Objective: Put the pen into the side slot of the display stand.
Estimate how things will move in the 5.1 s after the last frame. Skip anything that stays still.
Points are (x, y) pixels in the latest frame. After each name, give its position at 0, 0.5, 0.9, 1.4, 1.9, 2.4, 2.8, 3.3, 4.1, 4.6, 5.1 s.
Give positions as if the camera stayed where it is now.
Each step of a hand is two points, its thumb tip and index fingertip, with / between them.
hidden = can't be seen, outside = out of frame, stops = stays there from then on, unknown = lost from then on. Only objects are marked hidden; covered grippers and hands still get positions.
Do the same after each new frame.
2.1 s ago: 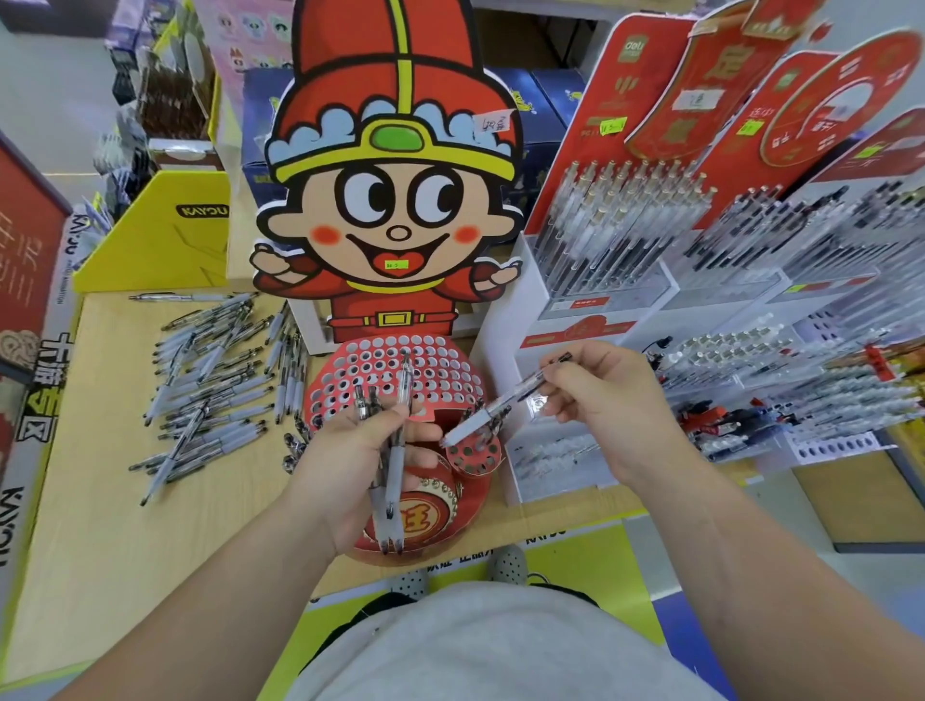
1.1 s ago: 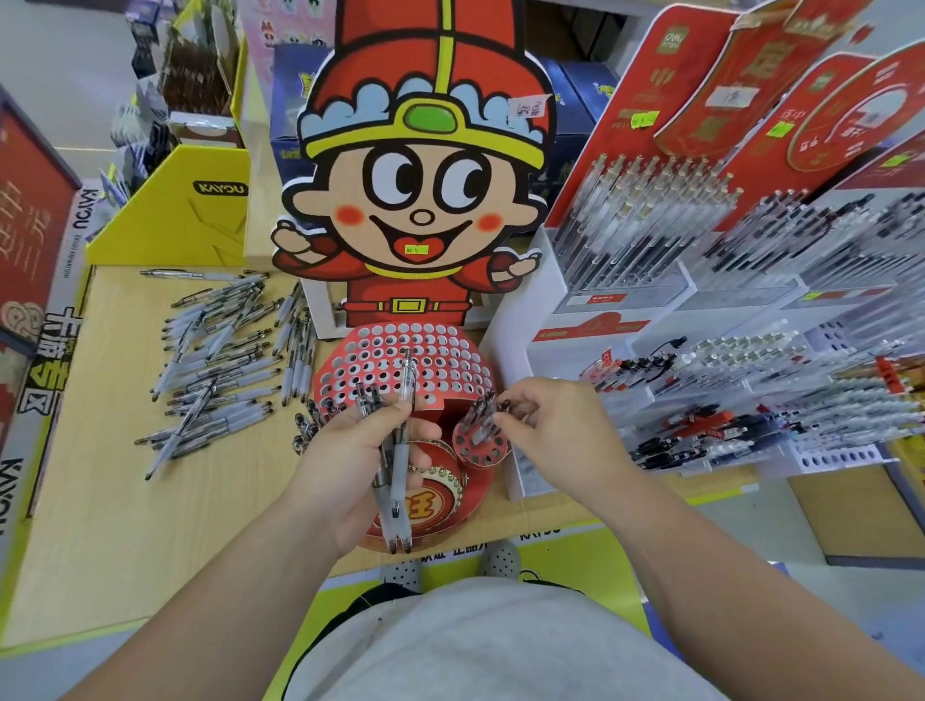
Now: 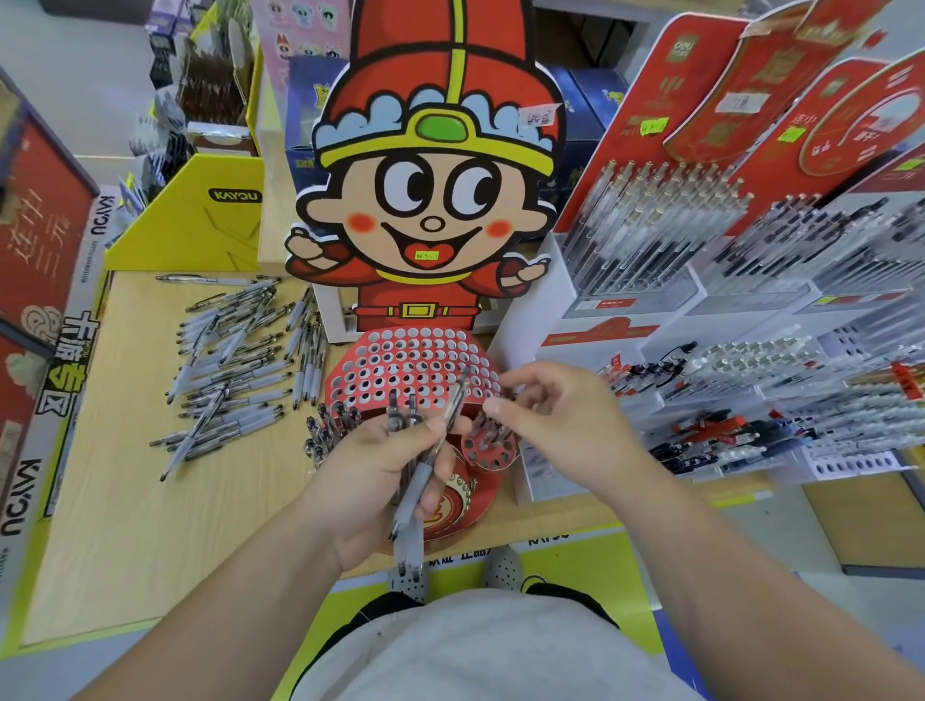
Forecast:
bunch of grey gel pens: (406, 491) (454, 491) (429, 529) (407, 532) (369, 498) (369, 484) (477, 509) (537, 531) hidden hidden hidden
grey gel pen: (432, 448) (508, 430) (559, 385) (498, 426) (491, 427) (492, 427) hidden hidden hidden hidden hidden
grey gel pen: hidden hidden hidden hidden hidden hidden hidden (585, 479) (560, 436) (534, 435) (522, 433)
grey gel pen: hidden hidden hidden hidden hidden hidden hidden hidden (445, 523) (439, 506) (451, 492)
left hand: (447, 418)/(471, 433) (485, 417)/(501, 441) (435, 437)/(451, 466) (401, 446)/(425, 472) (382, 421)/(399, 437) (390, 408)/(407, 425) (524, 478)/(537, 475) (590, 459)/(599, 491) (427, 437)/(440, 471) (417, 453)/(439, 463) (454, 438)/(462, 449)
right hand: (490, 400)/(500, 387) (551, 391)/(539, 394) (580, 370)/(577, 365) (487, 413)/(482, 395) (477, 431)/(475, 410) (467, 438)/(473, 405) (514, 425)/(500, 406) (615, 434)/(611, 432) (569, 424)/(565, 412) (531, 431)/(528, 416) (524, 428)/(523, 418)

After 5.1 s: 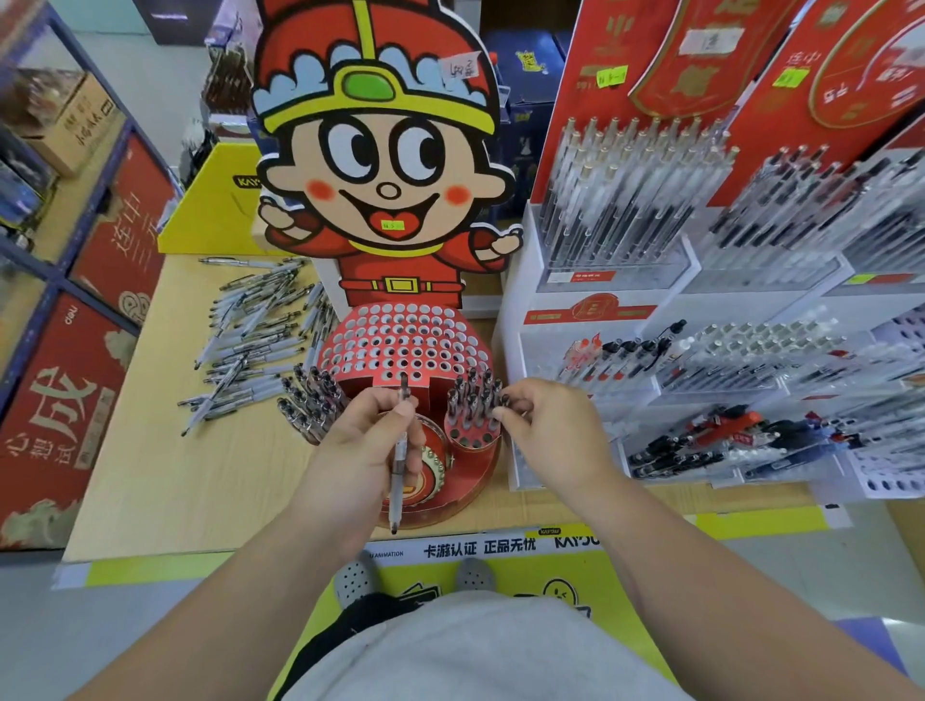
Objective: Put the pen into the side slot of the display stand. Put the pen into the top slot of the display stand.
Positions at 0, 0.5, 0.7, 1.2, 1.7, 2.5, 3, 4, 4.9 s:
grey gel pen: (399, 455) (466, 418) (504, 407) (527, 414) (505, 419) (493, 420) (492, 420) hidden hidden
left hand: (407, 403)/(414, 415) (455, 421)/(469, 417) (495, 431)/(505, 426) (446, 393)/(447, 363) (449, 395)/(454, 388) (454, 388)/(459, 396) (454, 390)/(459, 400) (176, 344)/(177, 353) (132, 378)/(136, 358)
right hand: (497, 405)/(499, 395) (495, 393)/(493, 393) (500, 408)/(500, 409) (548, 403)/(545, 389) (507, 407)/(513, 390) (488, 418)/(493, 411) (490, 423)/(491, 405) (298, 367)/(309, 376) (203, 416)/(238, 418)

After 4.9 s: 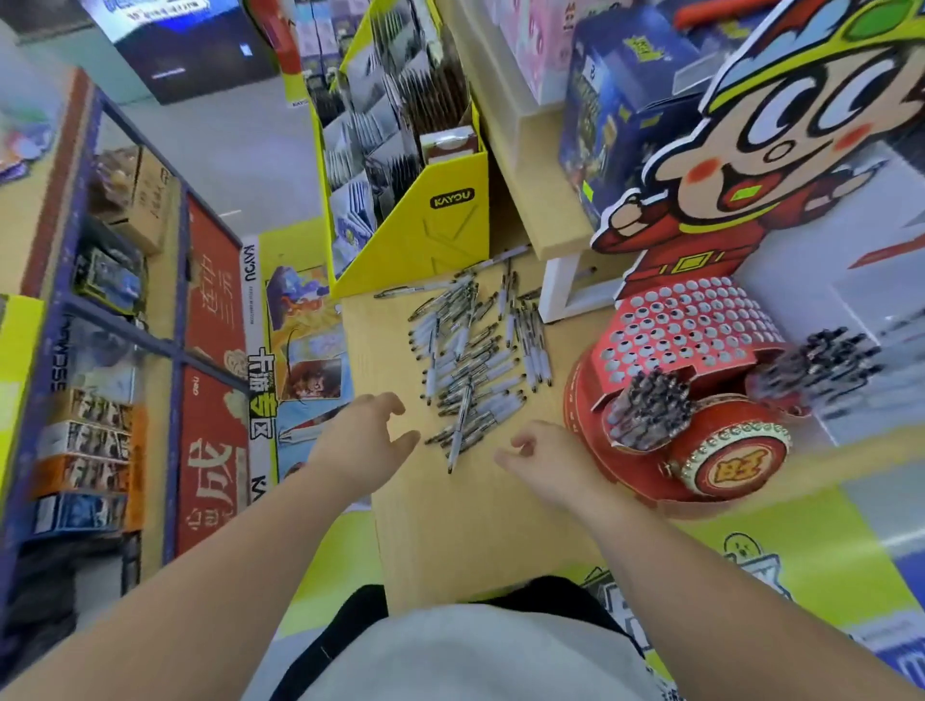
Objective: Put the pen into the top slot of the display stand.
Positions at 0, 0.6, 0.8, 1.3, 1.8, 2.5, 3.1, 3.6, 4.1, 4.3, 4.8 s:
large bunch of grey gel pens: hidden (417, 339) (428, 346) (414, 392) (415, 427) (382, 428) (390, 430) (408, 404) (380, 412) (381, 413) (386, 429)
grey gel pen: (460, 428) (459, 424) (469, 433) (497, 437) (431, 427) hidden hidden hidden hidden hidden hidden
small bunch of grey gel pens: hidden hidden hidden (439, 359) (439, 359) (428, 401) (436, 402) (379, 369) hidden hidden hidden
small bunch of grey gel pens: hidden hidden hidden hidden hidden hidden (465, 377) (465, 377) (465, 393) (466, 401) (466, 430)
left hand: (417, 426)/(400, 406) (429, 353)/(407, 359) (434, 355)/(412, 357) (419, 388)/(415, 389) (435, 404)/(437, 415) (404, 407)/(405, 415) (419, 404)/(417, 419) (429, 384)/(431, 392) (404, 396)/(405, 395) (405, 396)/(404, 395) (407, 412)/(409, 411)
right hand: (493, 447)/(512, 442) (453, 408)/(478, 431) (464, 419)/(476, 437) (492, 430)/(492, 435) (444, 418)/(443, 420) (468, 443)/(479, 410) (464, 448)/(481, 459) (417, 399)/(427, 415) (481, 392)/(476, 363) (471, 400)/(476, 372) (469, 445)/(488, 438)

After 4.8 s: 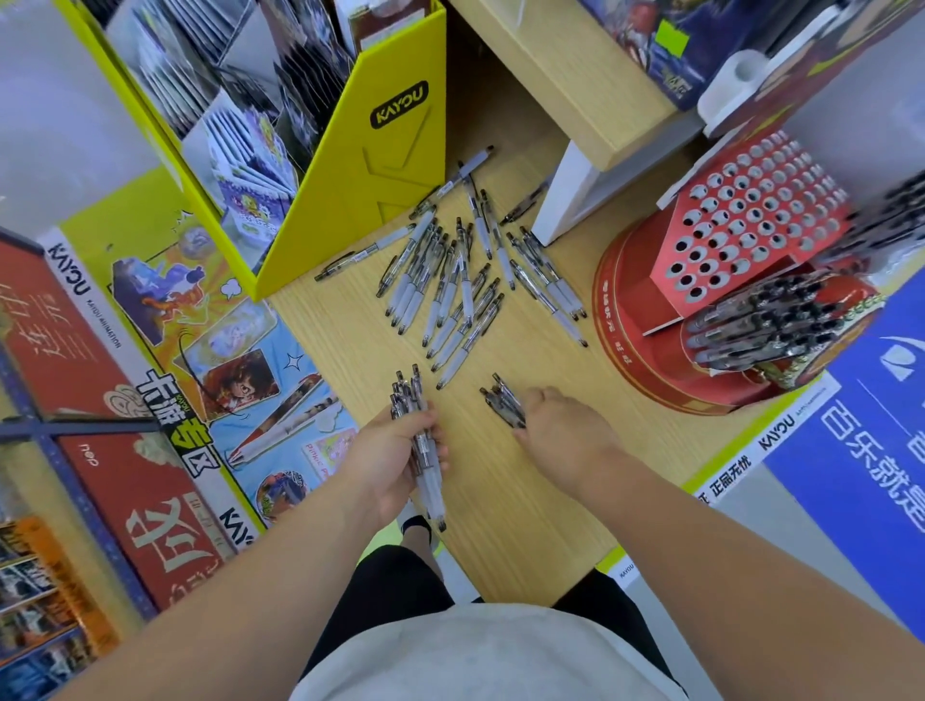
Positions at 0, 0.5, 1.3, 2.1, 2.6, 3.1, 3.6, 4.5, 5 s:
large bunch of grey gel pens: (421, 447) (438, 442) (688, 555) outside outside (910, 277) (915, 270) outside outside
small bunch of grey gel pens: (507, 405) (500, 436) hidden hidden hidden hidden hidden hidden hidden
grey gel pen: hidden hidden (788, 547) outside outside outside outside outside hidden
left hand: (438, 417)/(436, 413) (467, 401)/(465, 404) (743, 528)/(717, 495) outside outside/(920, 239) outside/(892, 228) outside/(913, 216) outside outside
right hand: (518, 421)/(531, 402) (484, 408)/(499, 435) (767, 521)/(778, 459) outside outside outside outside outside outside

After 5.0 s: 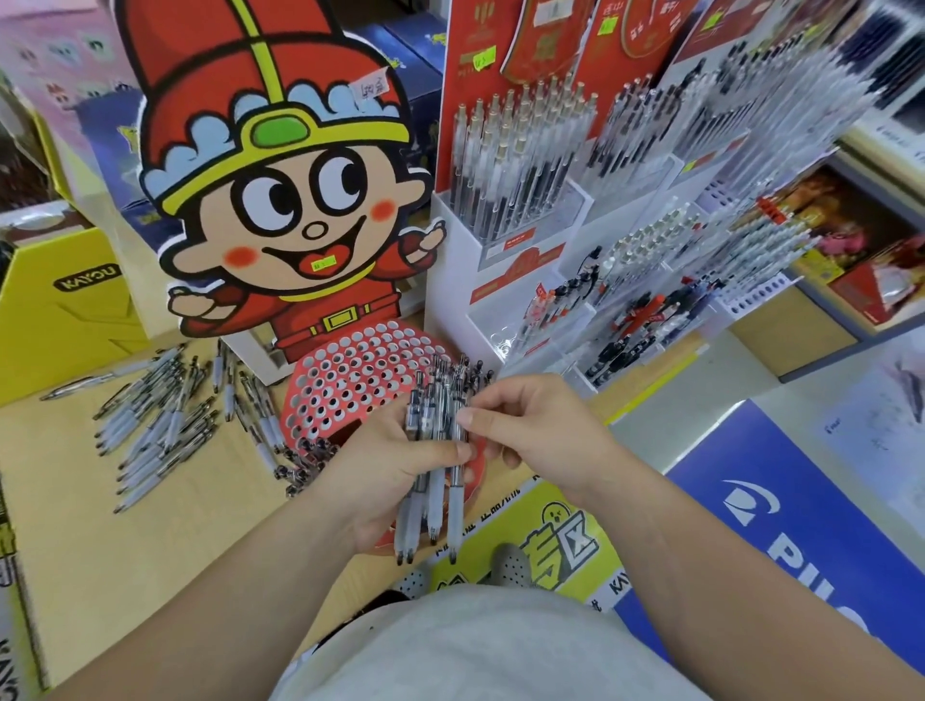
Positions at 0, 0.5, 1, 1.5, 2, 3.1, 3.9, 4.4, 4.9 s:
large bunch of grey gel pens: (429, 463) (385, 453) (373, 454) (362, 451) (351, 445) (394, 462) (357, 446) (342, 451) (343, 449)
grey gel pen: (457, 477) (519, 403) (482, 412) (476, 415) (470, 415) hidden hidden hidden hidden
grey gel pen: hidden hidden hidden hidden hidden (412, 460) (473, 399) (462, 411) (461, 416)
left hand: (471, 455)/(470, 422) (424, 434)/(424, 401) (405, 416)/(413, 399) (393, 409)/(401, 396) (384, 403)/(393, 393) (451, 455)/(452, 415) (384, 396)/(385, 396) (365, 407)/(373, 408) (366, 405)/(373, 406)
right hand: (458, 415)/(461, 421) (534, 376)/(541, 391) (495, 405)/(501, 418) (478, 411)/(488, 420) (474, 415)/(484, 432) (409, 415)/(429, 427) (480, 396)/(485, 412) (460, 410)/(465, 419) (458, 420)/(464, 431)

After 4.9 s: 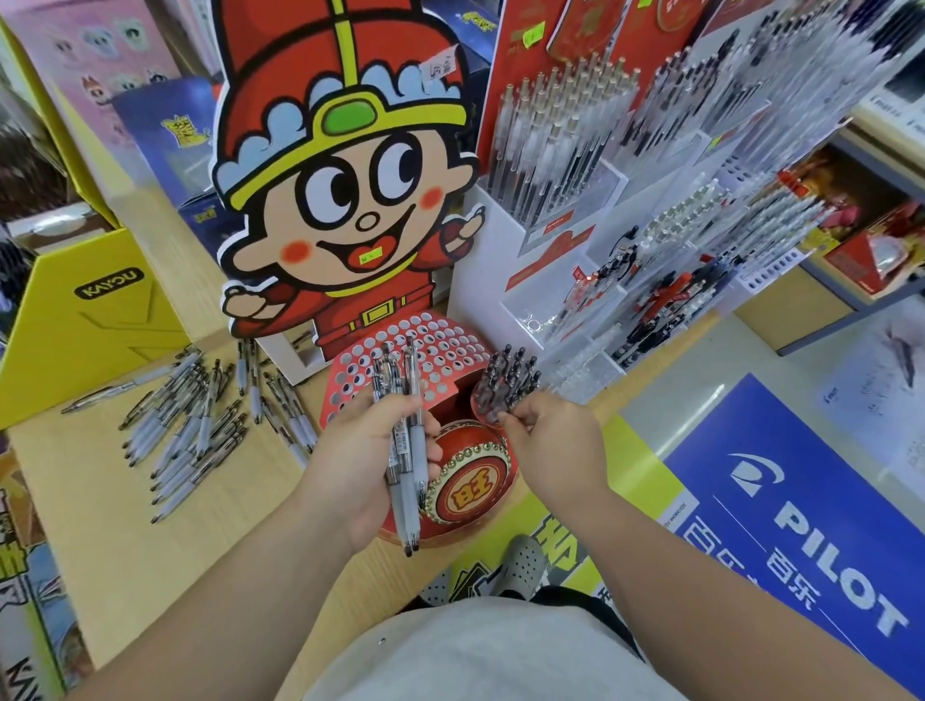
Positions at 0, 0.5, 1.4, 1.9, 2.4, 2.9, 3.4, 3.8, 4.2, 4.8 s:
large bunch of grey gel pens: (400, 444) (413, 452) (384, 445) (380, 477) (410, 487) (421, 473) (465, 442) (463, 430) (418, 447) (327, 480)
grey gel pen: hidden hidden hidden hidden hidden hidden (481, 422) (487, 407) (460, 381) (432, 363)
left hand: (422, 398)/(425, 399) (439, 414)/(442, 410) (413, 385)/(414, 380) (383, 409)/(383, 415) (393, 422)/(387, 414) (412, 399)/(402, 391) (493, 383)/(479, 376) (483, 382)/(473, 376) (414, 361)/(417, 378) (310, 409)/(338, 414)
right hand: (503, 408)/(509, 419) (492, 399)/(517, 420) (489, 307)/(489, 319) (476, 326)/(501, 328) (445, 356)/(451, 350) (444, 365)/(450, 355) (464, 345)/(463, 348) (484, 322)/(479, 318) (477, 312)/(469, 299) (434, 340)/(429, 332)

